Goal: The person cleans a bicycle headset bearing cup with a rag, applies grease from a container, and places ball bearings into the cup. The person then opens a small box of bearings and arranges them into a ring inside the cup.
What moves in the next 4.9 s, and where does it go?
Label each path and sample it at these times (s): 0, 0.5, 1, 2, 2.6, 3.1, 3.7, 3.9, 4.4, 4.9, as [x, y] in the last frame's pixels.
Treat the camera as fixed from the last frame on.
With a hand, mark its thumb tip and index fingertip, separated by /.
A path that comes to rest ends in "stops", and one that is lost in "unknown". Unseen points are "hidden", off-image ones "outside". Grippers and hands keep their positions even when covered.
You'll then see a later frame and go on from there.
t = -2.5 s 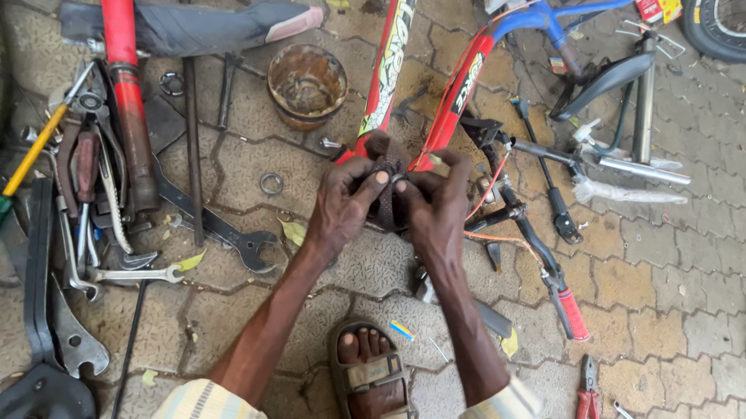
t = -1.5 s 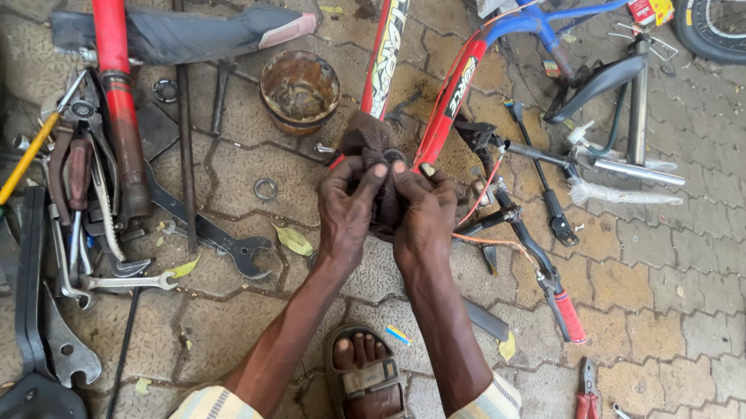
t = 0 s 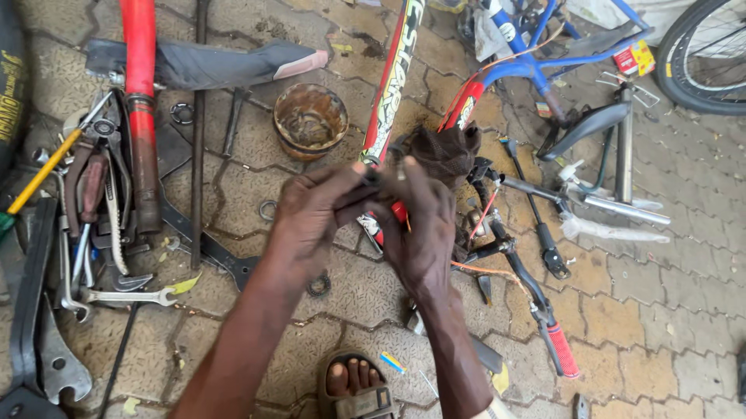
metal bearing cup ring: [373, 175] [379, 178] [380, 183] [375, 175] [384, 175] [374, 179] [379, 174] [372, 167] [368, 156] [359, 149]
left hand: [358, 170]/[367, 171] [354, 164]/[373, 172] [354, 163]/[371, 176] [353, 161]/[369, 171] [363, 170]/[368, 173] [350, 163]/[362, 170] [354, 166]/[361, 168] [347, 160]/[357, 161] [344, 156]/[355, 153] [337, 156]/[346, 151]
right hand: [372, 202]/[413, 158] [458, 237]/[404, 169] [407, 224]/[406, 178] [358, 256]/[440, 174] [372, 208]/[457, 144] [347, 239]/[441, 168] [376, 198]/[446, 136] [365, 215]/[452, 152] [359, 221]/[436, 162] [346, 223]/[389, 176]

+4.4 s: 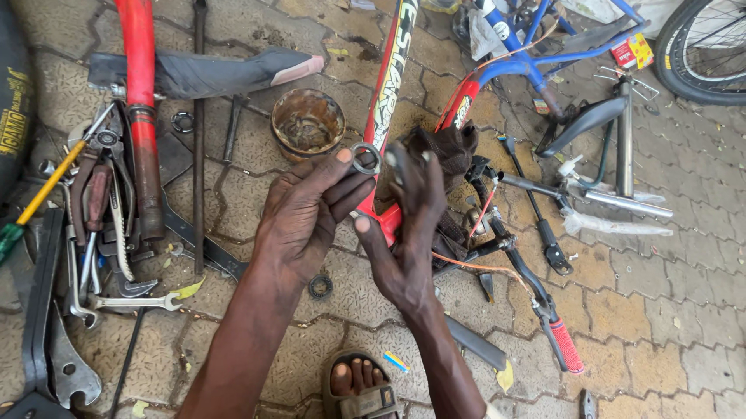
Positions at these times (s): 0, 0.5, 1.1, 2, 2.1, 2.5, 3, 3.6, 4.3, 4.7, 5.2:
dark brown rag: [450, 163] [450, 163] [450, 163] [450, 163] [450, 163] [450, 163] [450, 163] [450, 163] [444, 180] [426, 231] [413, 207]
metal bearing cup ring: [365, 158] [356, 152] [282, 243] stops
metal bearing cup ring: [319, 285] [319, 285] [319, 285] [319, 195] [283, 180] [255, 182] [264, 172] [263, 177] [325, 171] [378, 195] [407, 211]
round brown grease container: [308, 122] [308, 122] [308, 122] [308, 122] [308, 122] [308, 122] [309, 124] [326, 122] [308, 107] stops
left hand: [341, 158]/[353, 155] [334, 159]/[343, 153] [292, 223]/[281, 220] [313, 190]/[315, 191] [280, 178]/[278, 181] [251, 177]/[252, 188] [254, 167]/[259, 172] [257, 174]/[262, 180] [315, 177]/[323, 161] [362, 189]/[371, 189] [406, 211]/[399, 216]
right hand: [358, 222]/[432, 162] [345, 224]/[386, 177] [380, 240]/[407, 197] [346, 199]/[381, 151] [351, 174]/[347, 121] [335, 167]/[321, 129] [347, 167]/[352, 129] [339, 163]/[341, 138] [469, 186]/[469, 187] [483, 217]/[465, 222] [425, 236]/[419, 204]

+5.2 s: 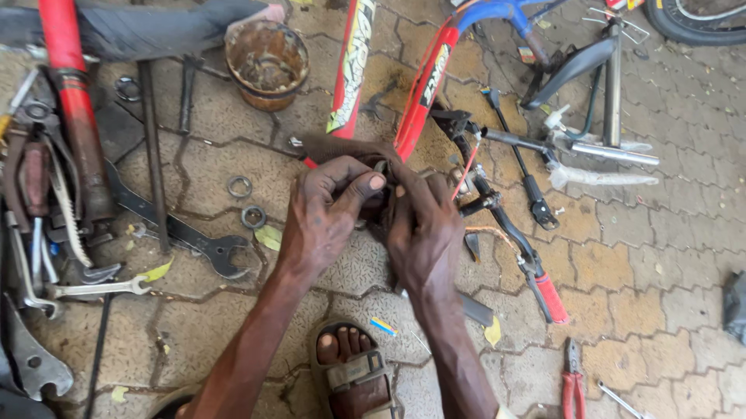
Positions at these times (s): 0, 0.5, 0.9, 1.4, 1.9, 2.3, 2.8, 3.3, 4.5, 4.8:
dark brown rag: [371, 163] [423, 193] [380, 212] [377, 207] [356, 145] [423, 179] [378, 149] [366, 199] [368, 181] [364, 166]
metal bearing cup ring: [379, 172] [365, 155] [376, 177] [375, 180] [363, 166] [353, 154] [368, 166] [370, 158] [393, 144] [383, 143]
left hand: [383, 174]/[377, 179] [349, 157]/[353, 157] [374, 191]/[372, 148] [373, 198]/[379, 164] [357, 159]/[368, 146] [331, 146]/[350, 146] [365, 157]/[371, 172] [365, 168]/[367, 166] [320, 147]/[328, 173] [356, 172]/[366, 189]
right hand: [405, 199]/[398, 166] [476, 190]/[462, 180] [392, 181]/[385, 172] [387, 194]/[378, 187] [387, 192]/[382, 175] [481, 169]/[475, 168] [372, 183]/[377, 160] [388, 171]/[389, 154] [412, 143]/[403, 145] [405, 148]/[397, 147]

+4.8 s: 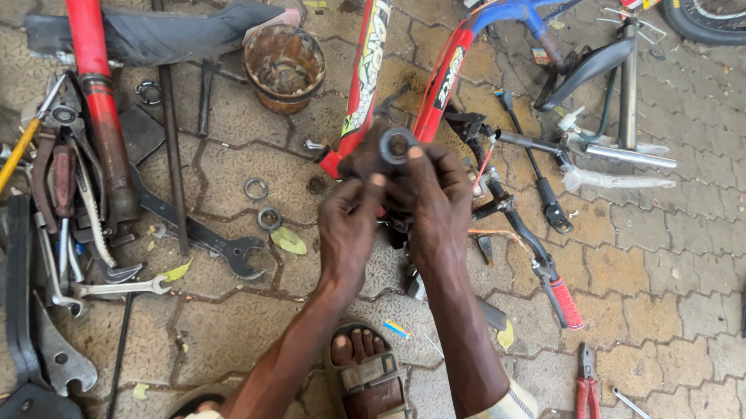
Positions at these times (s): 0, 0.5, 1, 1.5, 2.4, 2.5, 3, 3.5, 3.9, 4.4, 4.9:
dark brown rag: [379, 169] [358, 163] [360, 158] [355, 164] [354, 156] [355, 154] [359, 159] [352, 178] [355, 174] [375, 174] [387, 134]
metal bearing cup ring: [397, 145] [376, 168] [394, 169] [386, 174] hidden hidden hidden [410, 160] [390, 167] [328, 141] [384, 167]
left hand: [370, 175]/[379, 191] [362, 186]/[364, 167] [363, 191]/[371, 196] [358, 186]/[360, 195] [361, 184]/[360, 190] [363, 183]/[363, 185] [358, 186]/[358, 186] [337, 208]/[330, 205] [372, 167]/[368, 166] [310, 142]/[316, 138] [385, 183]/[368, 152]
right hand: [419, 151]/[411, 150] [390, 183]/[391, 169] [407, 171]/[395, 149] [393, 190]/[393, 176] [399, 180]/[389, 170] [394, 188]/[390, 179] [402, 188]/[391, 180] [419, 164]/[414, 155] [400, 167]/[394, 153] [415, 187]/[418, 186] [412, 172]/[409, 161]

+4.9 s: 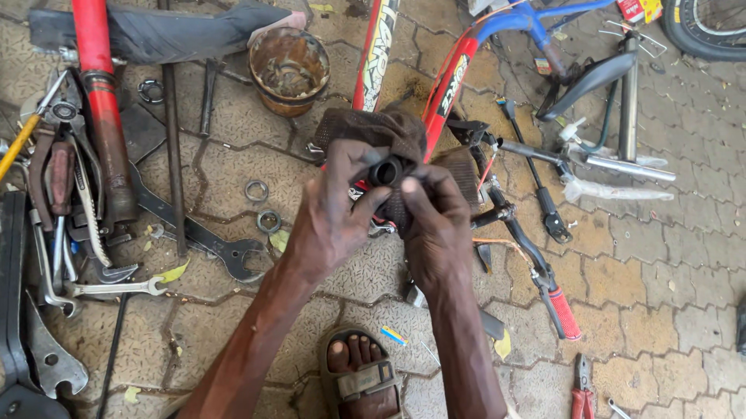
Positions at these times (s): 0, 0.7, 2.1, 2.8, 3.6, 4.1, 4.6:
dark brown rag: [390, 140] [380, 142] [392, 142] [377, 198] [356, 230] [356, 226] [352, 234]
metal bearing cup ring: [386, 172] [397, 176] [372, 167] [369, 167] [366, 167] [375, 168] [367, 169]
left hand: [387, 189]/[371, 158] [404, 186]/[391, 155] [368, 189]/[371, 153] [369, 189]/[373, 145] [354, 170]/[371, 165] [374, 179]/[380, 154] [359, 162]/[368, 185]
right hand: [414, 179]/[411, 168] [427, 165]/[425, 159] [386, 183]/[384, 174] [388, 173]/[377, 162] [366, 198]/[364, 179] [384, 181]/[377, 177] [364, 204]/[364, 187]

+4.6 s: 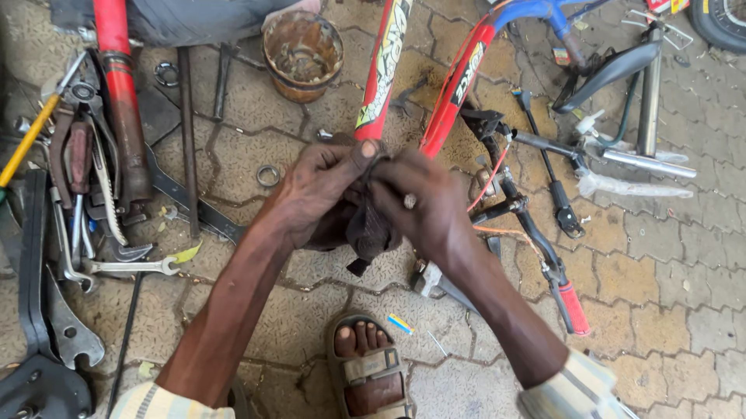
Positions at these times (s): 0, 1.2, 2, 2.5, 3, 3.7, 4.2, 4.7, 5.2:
dark brown rag: [361, 221] [383, 197] [549, 192] stops
metal bearing cup ring: [379, 156] [354, 149] [240, 112] [225, 123] [238, 112] [261, 92] [267, 94] hidden hidden
round brown grease container: [302, 55] [302, 55] [302, 55] [300, 65] [303, 149] [304, 150] [305, 150] [282, 134] [300, 121]
left hand: [370, 149]/[379, 173] [328, 134]/[359, 148] [214, 112]/[243, 106] [199, 123]/[226, 114] [231, 92]/[285, 101] [245, 104]/[281, 97] [258, 111]/[288, 99] [215, 102]/[251, 93] [235, 95]/[269, 97]
right hand: [375, 191]/[375, 175] [439, 176]/[433, 163] [415, 133]/[460, 65] [315, 126]/[330, 3] [336, 216]/[344, 86] [313, 245]/[310, 146] [302, 237]/[318, 213] [310, 202]/[298, 161] [308, 174]/[367, 46]

